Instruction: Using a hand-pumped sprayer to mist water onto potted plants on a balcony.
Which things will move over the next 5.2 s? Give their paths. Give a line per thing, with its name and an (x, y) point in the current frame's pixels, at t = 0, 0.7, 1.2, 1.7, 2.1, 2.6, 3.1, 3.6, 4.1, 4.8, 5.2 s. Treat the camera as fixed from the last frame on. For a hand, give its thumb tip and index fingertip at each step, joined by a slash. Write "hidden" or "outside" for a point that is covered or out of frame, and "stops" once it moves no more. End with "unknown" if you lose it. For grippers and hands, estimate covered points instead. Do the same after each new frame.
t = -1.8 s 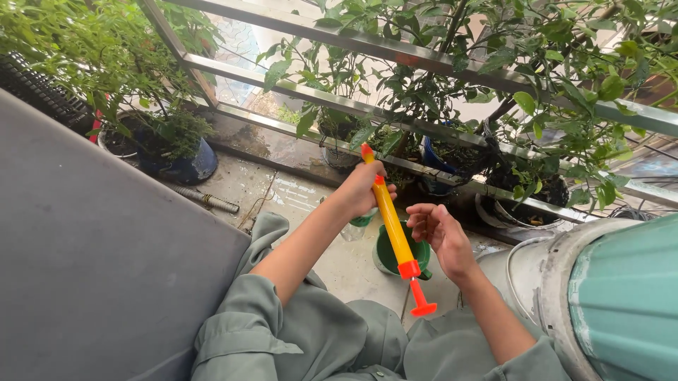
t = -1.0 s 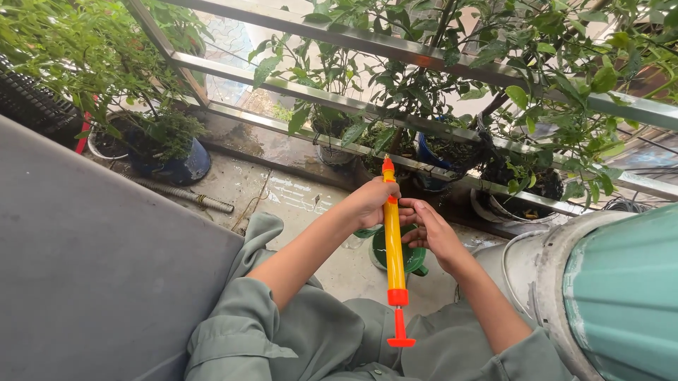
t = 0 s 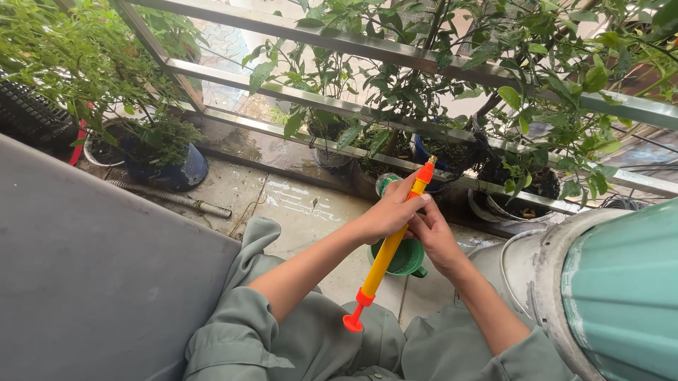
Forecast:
yellow and orange pump sprayer with attached plastic bottle: (398, 231) (464, 203) (467, 201) (464, 203) (468, 204) (460, 210) (450, 212) (444, 209) (434, 214) (419, 247) (415, 250)
left hand: (433, 197)/(422, 172) (428, 204)/(434, 204) (415, 184)/(428, 186) (427, 227)/(428, 207) (421, 221)/(427, 207) (419, 226)/(422, 217) (415, 225)/(415, 217) (409, 223)/(409, 215) (401, 239)/(402, 246) (403, 249)/(391, 249) (384, 233)/(368, 236)
right hand: (408, 214)/(408, 191) (501, 179)/(491, 170) (502, 182)/(492, 185) (499, 182)/(499, 190) (500, 185)/(504, 192) (484, 190)/(484, 201) (470, 190)/(470, 200) (466, 187)/(468, 196) (448, 190)/(451, 199) (409, 205)/(411, 208) (397, 214)/(399, 211)

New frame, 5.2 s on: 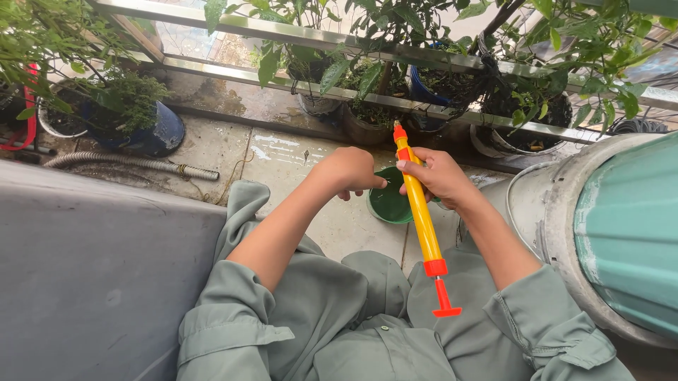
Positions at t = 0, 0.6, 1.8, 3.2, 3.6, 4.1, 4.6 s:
yellow and orange pump sprayer with attached plastic bottle: (417, 201) (415, 197) (379, 211) (396, 200) (424, 186) (437, 169) (434, 167)
left hand: (382, 185)/(365, 190) (375, 182)/(358, 189) (408, 290)/(393, 296) (403, 280)/(395, 290) stops
right hand: (396, 164)/(398, 158) (390, 164)/(391, 150) (362, 195)/(339, 175) (372, 177)/(363, 155) (401, 152)/(402, 134) (428, 122)/(422, 112) (431, 128)/(421, 110)

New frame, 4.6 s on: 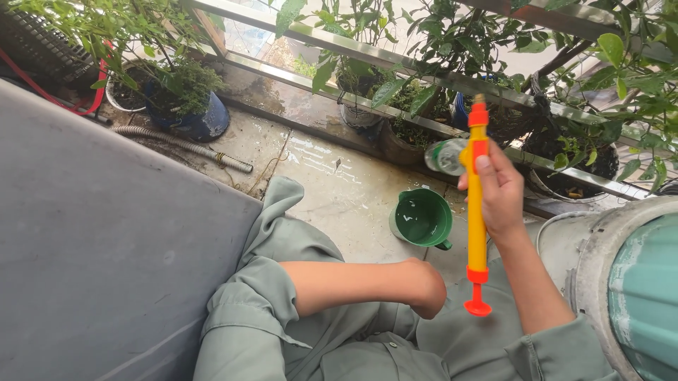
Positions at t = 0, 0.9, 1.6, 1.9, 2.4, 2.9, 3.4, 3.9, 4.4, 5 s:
yellow and orange pump sprayer with attached plastic bottle: (477, 196) (460, 199) (486, 207) (489, 209) (485, 215) (461, 223) (458, 220) (501, 208) (529, 208) (540, 207)
right hand: (481, 158)/(472, 139) (475, 155)/(448, 144) (495, 157)/(486, 162) (493, 160)/(489, 158) (482, 174)/(481, 167) (442, 181)/(438, 175) (444, 177)/(442, 173) (527, 173)/(522, 174) (568, 188)/(556, 191) (592, 187)/(582, 189)

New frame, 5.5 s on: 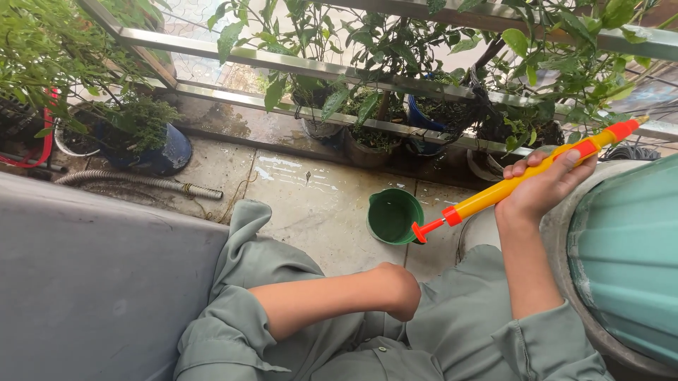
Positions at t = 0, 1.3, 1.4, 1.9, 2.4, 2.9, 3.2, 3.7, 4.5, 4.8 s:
yellow and orange pump sprayer with attached plastic bottle: (540, 171) (470, 186) (462, 188) (438, 207) (433, 218) (412, 212) (407, 213) (395, 215) (371, 240) (369, 231)
right hand: (578, 152)/(573, 145) (479, 145)/(482, 128) (469, 148)/(475, 132) (432, 165)/(430, 155) (415, 177)/(411, 173) (391, 176)/(386, 166) (384, 181)/(382, 165) (373, 190)/(368, 169) (348, 219)/(332, 201) (353, 214)/(337, 196)

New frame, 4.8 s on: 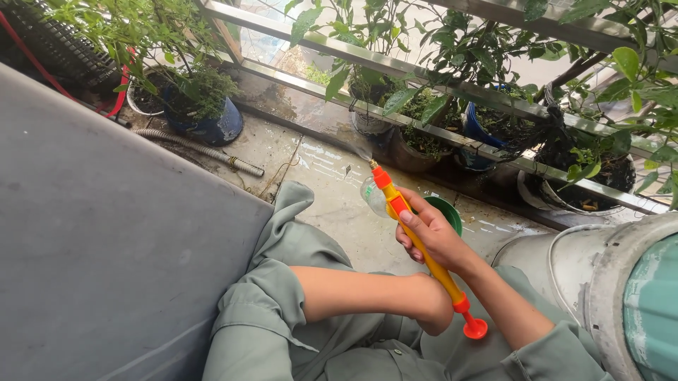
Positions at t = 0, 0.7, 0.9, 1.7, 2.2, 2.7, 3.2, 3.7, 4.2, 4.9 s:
yellow and orange pump sprayer with attached plastic bottle: (415, 233) (423, 230) (423, 229) (500, 198) (511, 206) (555, 211) (616, 227) (654, 257) outside (565, 261)
left hand: (432, 320)/(426, 321) (431, 316)/(423, 322) (432, 317)/(422, 322) (432, 308)/(424, 313) (431, 299)/(425, 307) (430, 298)/(423, 308) (430, 305)/(423, 314) (430, 313)/(458, 317) (430, 314)/(421, 320) (433, 318)/(421, 315)
right hand: (403, 213)/(388, 192) (412, 207)/(399, 183) (411, 206)/(400, 181) (516, 163)/(513, 147) (541, 161)/(529, 156) (599, 169)/(594, 166) outside/(634, 213) outside/(668, 247) outside (587, 218)/(565, 219)

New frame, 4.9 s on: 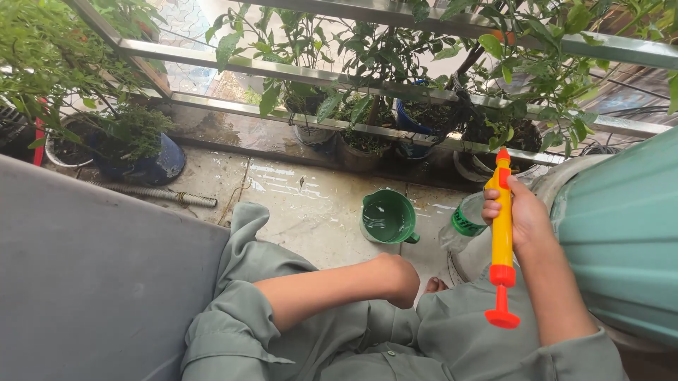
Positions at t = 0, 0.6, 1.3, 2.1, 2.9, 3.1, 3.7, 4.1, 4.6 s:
yellow and orange pump sprayer with attached plastic bottle: (502, 217) (505, 212) (498, 213) (460, 233) (431, 232) (426, 231) (409, 221) (391, 213) (396, 214)
left hand: (405, 295)/(394, 296) (408, 297)/(395, 295) (407, 294)/(393, 293) (406, 293)/(394, 294) (413, 293)/(396, 292) (412, 291)/(396, 288) (365, 208)/(362, 203) (382, 168)/(369, 173) (381, 172)/(377, 178)
right hand: (509, 176)/(494, 182) (521, 179)/(506, 182) (512, 178)/(497, 181) (443, 192)/(433, 189) (414, 198)/(398, 189) (408, 195)/(395, 184) (392, 184)/(380, 175) (377, 179)/(363, 166) (384, 181)/(369, 170)

